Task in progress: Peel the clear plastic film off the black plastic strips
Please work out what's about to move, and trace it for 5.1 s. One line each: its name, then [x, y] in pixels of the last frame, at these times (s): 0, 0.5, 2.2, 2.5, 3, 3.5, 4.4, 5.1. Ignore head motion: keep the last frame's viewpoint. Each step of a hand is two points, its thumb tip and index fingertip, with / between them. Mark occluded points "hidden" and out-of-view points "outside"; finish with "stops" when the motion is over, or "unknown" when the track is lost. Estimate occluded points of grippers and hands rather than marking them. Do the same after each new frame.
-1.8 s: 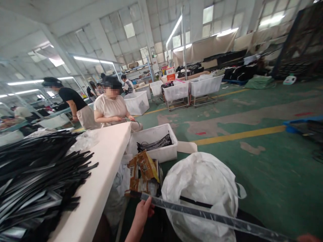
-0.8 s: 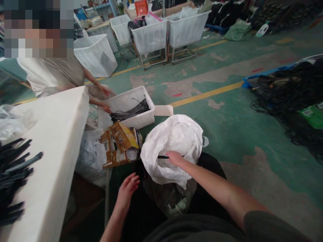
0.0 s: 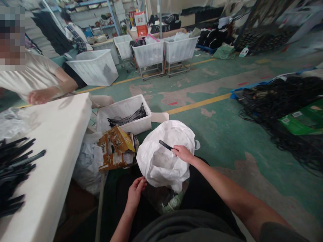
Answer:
black plastic strip: [167, 146] [170, 149] hidden [187, 158] [181, 176] [171, 194] [172, 189] [167, 187]
clear plastic film sleeve: hidden [176, 163] [188, 151] [151, 157] [147, 165] [148, 189] [146, 183] [153, 190]
left hand: [144, 179]/[145, 178] [182, 171]/[181, 167] [165, 199]/[166, 200] [133, 173]/[134, 175] [137, 175]/[138, 172] [128, 195]/[126, 194] [131, 191]/[130, 189] [146, 179]/[149, 177]
right hand: [170, 150]/[174, 154] [176, 154]/[181, 161] unknown

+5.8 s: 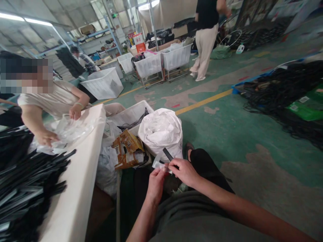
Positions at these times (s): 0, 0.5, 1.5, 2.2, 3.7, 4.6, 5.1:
black plastic strip: [169, 156] [169, 171] [161, 176] [162, 174] [167, 171] [175, 177] [180, 178]
clear plastic film sleeve: [159, 163] [154, 167] [152, 173] [153, 172] [151, 167] [158, 170] [154, 167]
left hand: [164, 168]/[166, 165] [147, 162]/[147, 166] [149, 163]/[148, 161] [149, 163]/[149, 162] [149, 165]/[150, 168] [148, 166]/[147, 167] [136, 166]/[135, 167]
right hand: [169, 166]/[170, 171] [173, 177]/[172, 177] [166, 181]/[171, 187] [167, 180]/[171, 185] [179, 178]/[185, 183] [193, 181]/[204, 188] [217, 194]/[228, 200]

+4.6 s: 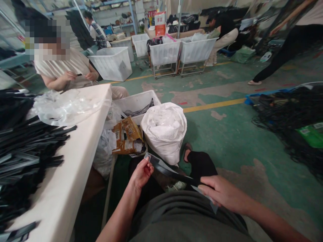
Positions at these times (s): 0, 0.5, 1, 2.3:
black plastic strip: [178, 176] [183, 178] [174, 161] [170, 166]
clear plastic film sleeve: [160, 165] [156, 161] [150, 157] [160, 162]
left hand: [149, 158]/[149, 159] [137, 155]/[137, 157] [146, 155]/[145, 159] [159, 161]/[159, 162]
right hand: [197, 185]/[208, 195] [221, 204]/[230, 212] [227, 177]/[220, 166] [179, 169]/[184, 177]

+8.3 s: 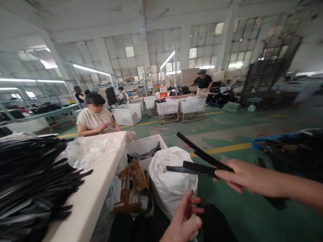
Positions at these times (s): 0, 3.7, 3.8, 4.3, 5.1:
bunch of black plastic strips: [215, 168] [195, 180] [195, 181] [193, 180] [189, 185]
clear plastic film sleeve: hidden hidden [193, 203] [190, 210] [194, 223]
left hand: [195, 219]/[192, 192] [196, 223]/[192, 223] [193, 210]/[187, 211] [194, 211]/[189, 215] [195, 212]/[194, 207]
right hand: [212, 172]/[219, 180] [190, 185]/[186, 193] [190, 186]/[187, 195] [188, 185]/[187, 192] [186, 192]/[192, 199]

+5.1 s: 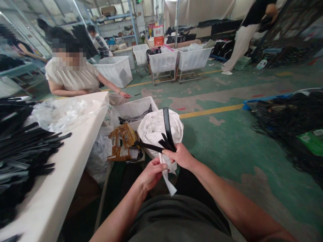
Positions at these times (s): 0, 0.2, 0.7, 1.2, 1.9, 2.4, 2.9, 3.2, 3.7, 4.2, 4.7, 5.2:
bunch of black plastic strips: [169, 145] [168, 144] [167, 141] [162, 147] [159, 147] [160, 142] [169, 164] [169, 165] [168, 167] [169, 164] [172, 165] [180, 169]
clear plastic film sleeve: [166, 174] [162, 171] [157, 169] [160, 162] [160, 175] [153, 166] [139, 155] [138, 155] [143, 157] [153, 162] [147, 163] [149, 163]
left hand: [169, 167]/[170, 162] [168, 174]/[167, 172] [151, 165]/[154, 171] [159, 163]/[155, 155] [166, 179]/[166, 182] [157, 170]/[157, 174] [141, 154]/[144, 154] [139, 154]/[143, 153] [149, 157]/[152, 157] [159, 165]/[160, 164] [158, 166]/[157, 166] [158, 165]/[157, 165]
right hand: [164, 151]/[169, 156] [162, 149]/[167, 154] [162, 148]/[167, 153] [157, 154]/[161, 158] [155, 153]/[159, 156] [157, 147]/[160, 150] [168, 167]/[172, 172] [168, 167]/[172, 172] [166, 169]/[170, 175] [165, 167]/[165, 171] [171, 170]/[172, 176] [176, 173]/[180, 180]

